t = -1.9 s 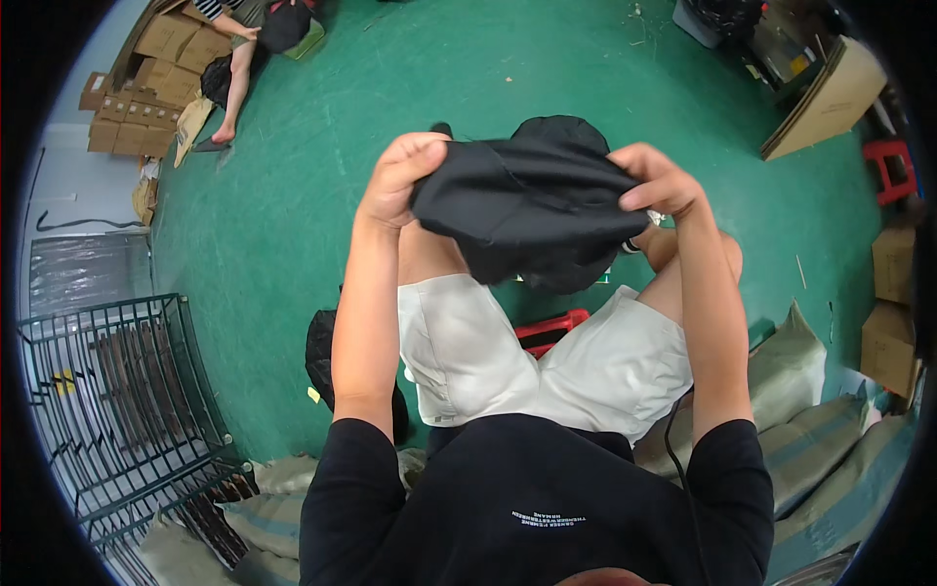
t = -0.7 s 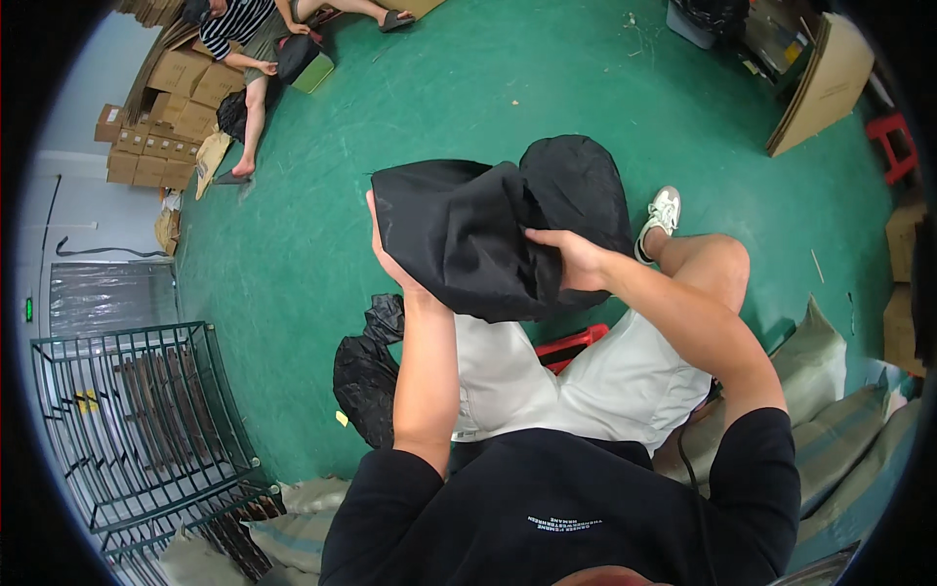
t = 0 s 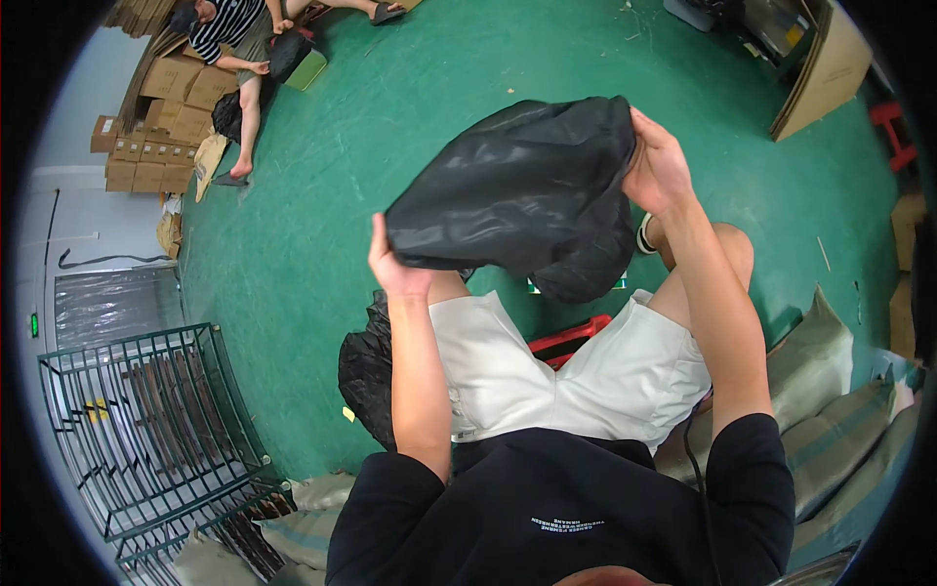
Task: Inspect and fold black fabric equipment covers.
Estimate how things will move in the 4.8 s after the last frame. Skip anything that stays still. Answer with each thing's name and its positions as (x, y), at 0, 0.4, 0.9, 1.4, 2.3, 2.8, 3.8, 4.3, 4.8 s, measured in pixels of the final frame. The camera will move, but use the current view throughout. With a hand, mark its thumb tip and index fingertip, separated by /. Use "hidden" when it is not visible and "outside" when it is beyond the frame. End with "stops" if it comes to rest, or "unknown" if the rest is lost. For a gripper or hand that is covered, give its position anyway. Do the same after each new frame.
black fabric cover: (509, 183) (557, 182) (535, 197) (550, 187) (539, 169) (572, 253) (569, 246) (590, 277) (594, 255)
left hand: (375, 217)/(408, 197) (448, 252)/(481, 238) (435, 224)/(459, 192) (471, 228)/(473, 203) (443, 176)/(452, 172) (550, 321)/(535, 324) (550, 285)/(538, 280) (539, 262)/(550, 246) (577, 254)/(585, 229)
right hand: (633, 111)/(606, 106) (693, 118)/(613, 94) (641, 99)/(572, 121) (619, 140)/(598, 147) (624, 129)/(615, 114) (664, 239)/(654, 244) (600, 236)/(591, 202) (622, 224)/(615, 209) (630, 207)/(611, 190)

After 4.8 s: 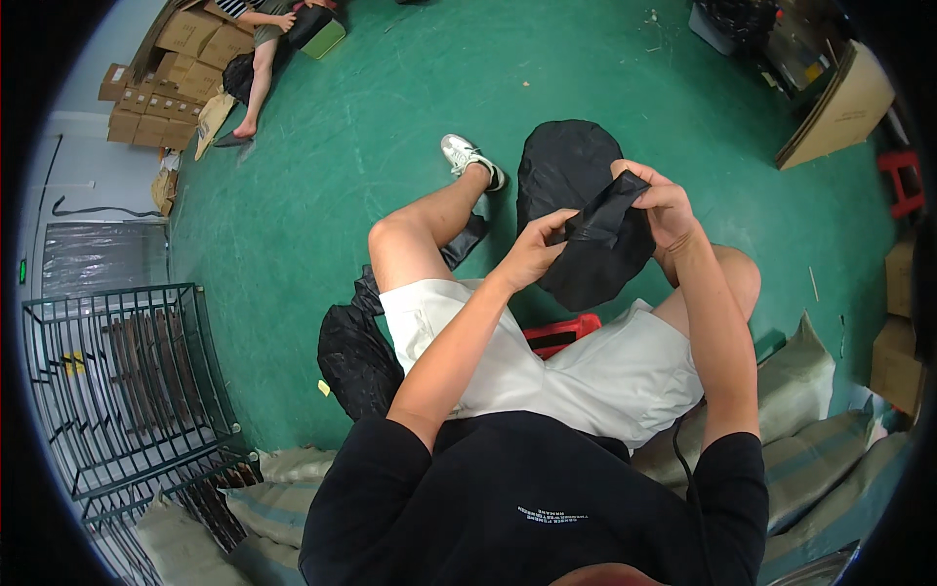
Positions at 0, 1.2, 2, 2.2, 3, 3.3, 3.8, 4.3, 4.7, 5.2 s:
black fabric cover: (597, 246) (565, 225) (576, 219) (599, 218) (573, 233) (565, 211) (573, 89) (579, 190) (579, 205) (583, 198)
left hand: (580, 244)/(590, 221) (478, 231)/(510, 203) (520, 278)/(533, 242) (556, 265)/(559, 248) (528, 216)/(529, 203) (529, 164)/(536, 160) (522, 64)/(526, 64) (538, 206)/(531, 215) (540, 246)/(530, 259) (555, 253)/(549, 263)
right hand: (640, 204)/(622, 185) (673, 225)/(614, 180) (658, 185)/(618, 171) (684, 174)/(632, 164) (623, 176)/(603, 159) (613, 181)/(606, 160) (631, 79)/(631, 77) (631, 205)/(638, 211) (630, 228)/(640, 234) (615, 233)/(621, 241)

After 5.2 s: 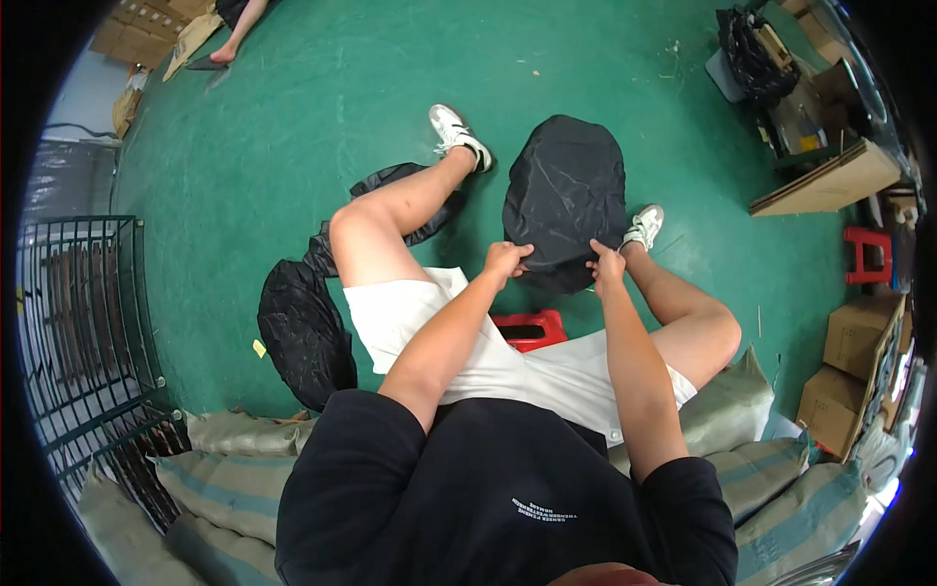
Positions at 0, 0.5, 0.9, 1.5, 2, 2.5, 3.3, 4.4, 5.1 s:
black fabric cover: (403, 201) (403, 201) (403, 201) (406, 218) (400, 203) (431, 91) (609, 232) (583, 207) (586, 157)
left hand: (531, 246)/(522, 255) (526, 275)/(525, 285) (345, 192)/(355, 198) (399, 254)/(399, 266) (372, 217)/(374, 220) (436, 195)/(423, 183) (582, 206)/(572, 183) (488, 156)/(464, 148) (548, 164)/(534, 128)
right hand: (592, 239)/(596, 247) (599, 265)/(605, 272) (646, 252)/(649, 250) (735, 269)/(733, 274) (723, 254)/(723, 258) (652, 195)/(633, 214) (643, 212)/(620, 195) (668, 180)/(629, 175) (671, 173)/(614, 152)

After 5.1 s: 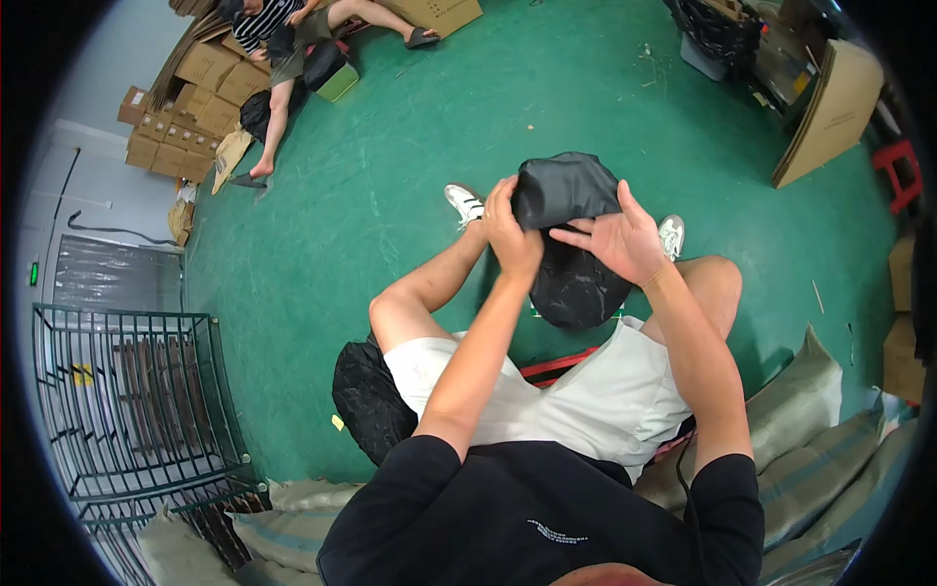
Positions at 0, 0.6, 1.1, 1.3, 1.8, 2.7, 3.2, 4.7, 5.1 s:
black fabric cover: (565, 190) (564, 255) (547, 235) (535, 238) (552, 247) (572, 246) (559, 246) (517, 250) (523, 256)
left hand: (528, 209)/(501, 182) (511, 208)/(527, 204) (499, 235)/(522, 231) (471, 221)/(510, 209) (491, 214)/(523, 214) (503, 207)/(507, 211) (482, 207)/(480, 201) (411, 238)/(437, 221) (410, 243)/(437, 229)
right hand: (626, 176)/(571, 178) (603, 192)/(586, 197) (605, 198)/(588, 231) (592, 200)/(608, 227) (581, 201)/(574, 181) (633, 183)/(608, 184) (627, 183)/(602, 182) (627, 220)/(611, 207) (628, 222)/(621, 205)

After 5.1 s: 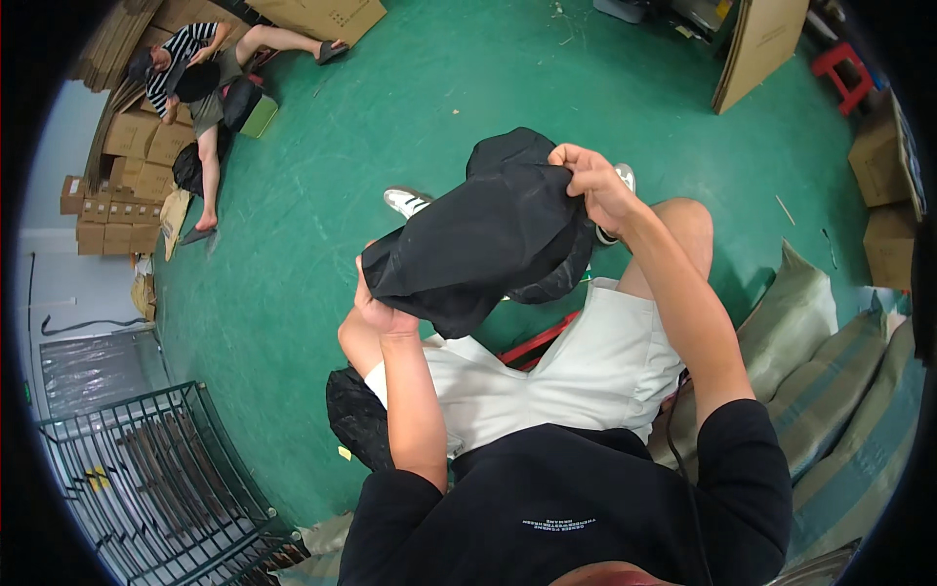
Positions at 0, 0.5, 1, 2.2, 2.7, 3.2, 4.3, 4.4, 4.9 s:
black fabric cover: (471, 246) (482, 236) (480, 229) (505, 214) (521, 214) (506, 231) (495, 102) (494, 101) (532, 191)
left hand: (356, 263)/(378, 242) (376, 272)/(397, 257) (355, 255)/(374, 231) (442, 245)/(460, 218) (507, 269)/(511, 240) (446, 233)/(479, 211) (421, 78)/(437, 74) (424, 70)/(439, 67) (481, 189)/(482, 194)
right hand: (573, 184)/(561, 168) (582, 149)/(574, 143) (578, 157)/(560, 157) (570, 158)/(536, 159) (560, 154)/(532, 161) (570, 194)/(582, 184) (545, 62)/(532, 70) (545, 53)/(531, 60) (573, 164)/(578, 167)

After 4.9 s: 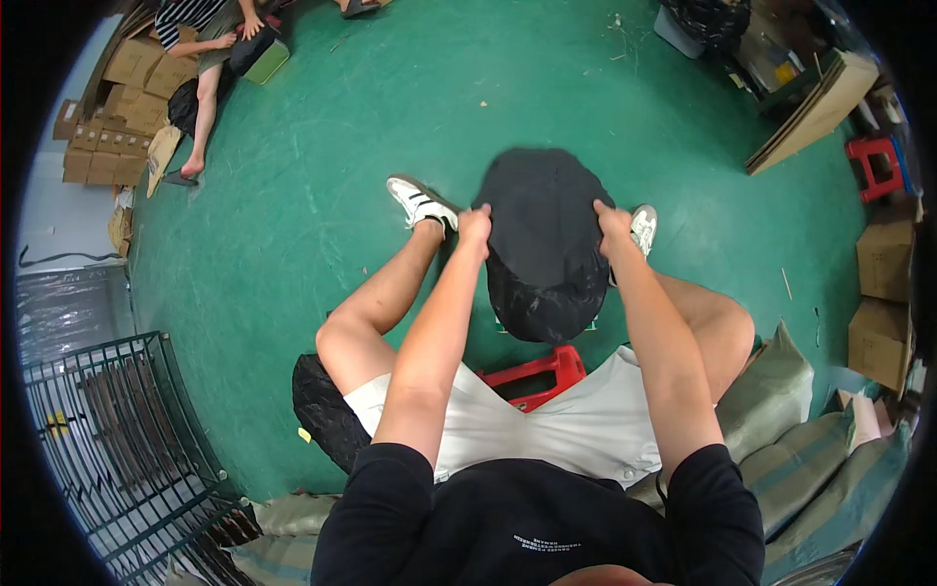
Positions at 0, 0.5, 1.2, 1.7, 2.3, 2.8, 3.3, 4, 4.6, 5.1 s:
black fabric cover: (543, 217) (537, 236) (536, 246) (529, 268) stops
crumpled black fabric cover: (325, 351) (325, 351) (325, 351) (325, 351) (355, 343) (329, 313) (459, 170) (533, 157) (507, 151) (548, 188)
left hand: (489, 202)/(487, 206) (486, 266)/(488, 271) (515, 310)/(506, 323) (328, 347)/(333, 349) (370, 342)/(369, 349) (313, 309)/(309, 310) (370, 139)/(374, 134) (540, 178)/(523, 154) (424, 141)/(429, 131) (520, 215)/(484, 145)
right hand: (594, 198)/(597, 200) (594, 254)/(605, 256) (582, 256)/(606, 235) (559, 285)/(550, 255) (690, 261)/(691, 250) (617, 253)/(616, 240) (537, 186)/(532, 143) (553, 158)/(547, 164) (613, 144)/(591, 131) (588, 158)/(553, 158)

